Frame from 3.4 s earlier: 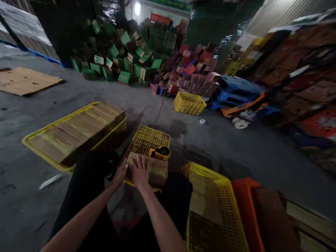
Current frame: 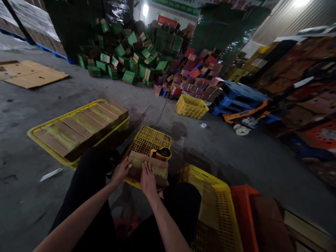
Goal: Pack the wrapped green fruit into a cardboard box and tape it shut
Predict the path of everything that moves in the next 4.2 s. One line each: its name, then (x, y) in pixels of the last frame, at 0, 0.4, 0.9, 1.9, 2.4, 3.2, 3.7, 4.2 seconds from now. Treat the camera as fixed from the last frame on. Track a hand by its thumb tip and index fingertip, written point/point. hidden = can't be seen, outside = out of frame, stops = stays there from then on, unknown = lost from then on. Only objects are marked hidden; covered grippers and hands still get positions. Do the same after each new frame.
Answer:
brown cardboard box with yellow tape: (148, 170) (148, 168) (148, 167) (146, 172) (141, 161) (154, 165) stops
left hand: (130, 164)/(133, 158) (130, 164)/(131, 155) (126, 166)/(130, 156) (127, 163)/(129, 163) (142, 167)/(144, 152) (160, 178)/(166, 168) (163, 178)/(167, 163) (163, 178)/(167, 162)
right hand: (145, 174)/(142, 163) (137, 167)/(137, 157) (130, 166)/(131, 155) (164, 172)/(168, 166) unknown

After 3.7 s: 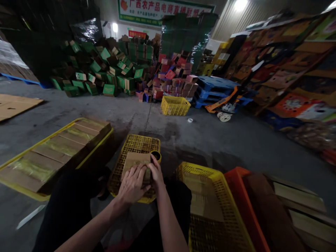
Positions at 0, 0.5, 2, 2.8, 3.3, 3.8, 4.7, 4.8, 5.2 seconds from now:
left hand: (148, 183)/(149, 166) (149, 183)/(149, 166) (146, 184)/(147, 167) (131, 192)/(138, 173) (133, 189)/(136, 168) (138, 186)/(142, 163) (123, 190)/(131, 174) (124, 190)/(130, 174) (133, 185)/(134, 165)
right hand: (148, 163)/(149, 153) (149, 161)/(149, 154) (149, 160)/(149, 154) (150, 163)/(149, 156) (143, 171)/(149, 158) stops

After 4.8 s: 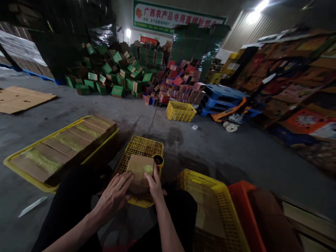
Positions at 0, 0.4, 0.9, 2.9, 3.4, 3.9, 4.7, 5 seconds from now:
brown cardboard box with yellow tape: (140, 174) (140, 173) (140, 173) (133, 179) stops
left hand: (126, 191)/(134, 175) (136, 187)/(138, 167) (139, 189)/(136, 164) (116, 176)/(113, 174) (118, 179)/(114, 170) (119, 178)/(114, 167) (119, 178)/(114, 168) (119, 178)/(118, 168)

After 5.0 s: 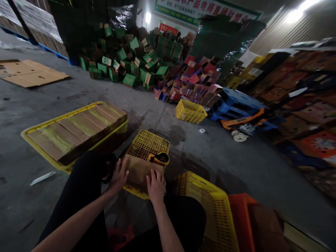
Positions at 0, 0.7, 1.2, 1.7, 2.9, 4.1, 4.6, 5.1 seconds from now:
left hand: (126, 170)/(127, 160) (132, 171)/(133, 163) (139, 183)/(139, 171) (136, 174)/(135, 162) (124, 164)/(126, 159) (130, 170)/(125, 159) (139, 188)/(137, 172) (126, 171)/(119, 164)
right hand: (149, 176)/(152, 170) (150, 177)/(152, 170) (147, 179)/(152, 169) (146, 179)/(152, 169) (125, 176)/(127, 162) (153, 188)/(159, 179) (145, 188)/(150, 178) (155, 180)/(162, 174)

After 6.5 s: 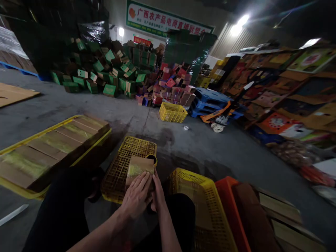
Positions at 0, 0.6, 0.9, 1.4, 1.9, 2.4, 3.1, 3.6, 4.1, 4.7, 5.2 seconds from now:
brown cardboard box with yellow tape: (140, 175) (141, 175) (141, 174) (141, 175) (141, 175) (141, 177) (152, 180) (146, 177) (125, 170) (107, 126) (94, 108)
left hand: (149, 194)/(154, 176) (148, 192)/(154, 176) (149, 191)/(155, 176) (154, 179)/(155, 167) (146, 177)/(146, 162) (134, 171)/(131, 157) (138, 177)/(136, 176) (130, 170)/(125, 177) (106, 159)/(104, 157) (87, 116)/(89, 116) unknown
right hand: (155, 175)/(153, 166) (154, 169)/(154, 160) (154, 166)/(154, 158) (155, 165)/(155, 159) (153, 165)/(153, 159) (154, 166)/(154, 159) (173, 171)/(171, 166) (169, 168)/(167, 170) (141, 171)/(140, 165) (116, 128)/(125, 124) (99, 112)/(111, 111)

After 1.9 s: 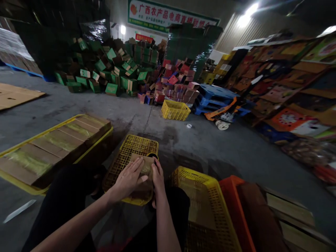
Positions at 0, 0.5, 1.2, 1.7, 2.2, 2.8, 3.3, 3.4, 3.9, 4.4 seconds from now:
brown cardboard box with yellow tape: (141, 174) (140, 176) (152, 178) (146, 175) (125, 169) (107, 124) (94, 107) (95, 108) (96, 110) (92, 111)
left hand: (145, 176)/(146, 161) (133, 170)/(130, 155) (138, 175)/(137, 174) (130, 169)/(126, 175) (106, 157)/(105, 156) (87, 115)/(89, 115) unknown
right hand: (153, 164)/(154, 157) (154, 164)/(155, 158) (173, 170)/(172, 165) (170, 167)/(168, 168) (140, 170)/(141, 164) (115, 126)/(125, 123) (100, 111)/(112, 110) (100, 111)/(111, 111) (100, 111)/(111, 112) (108, 126)/(109, 128)

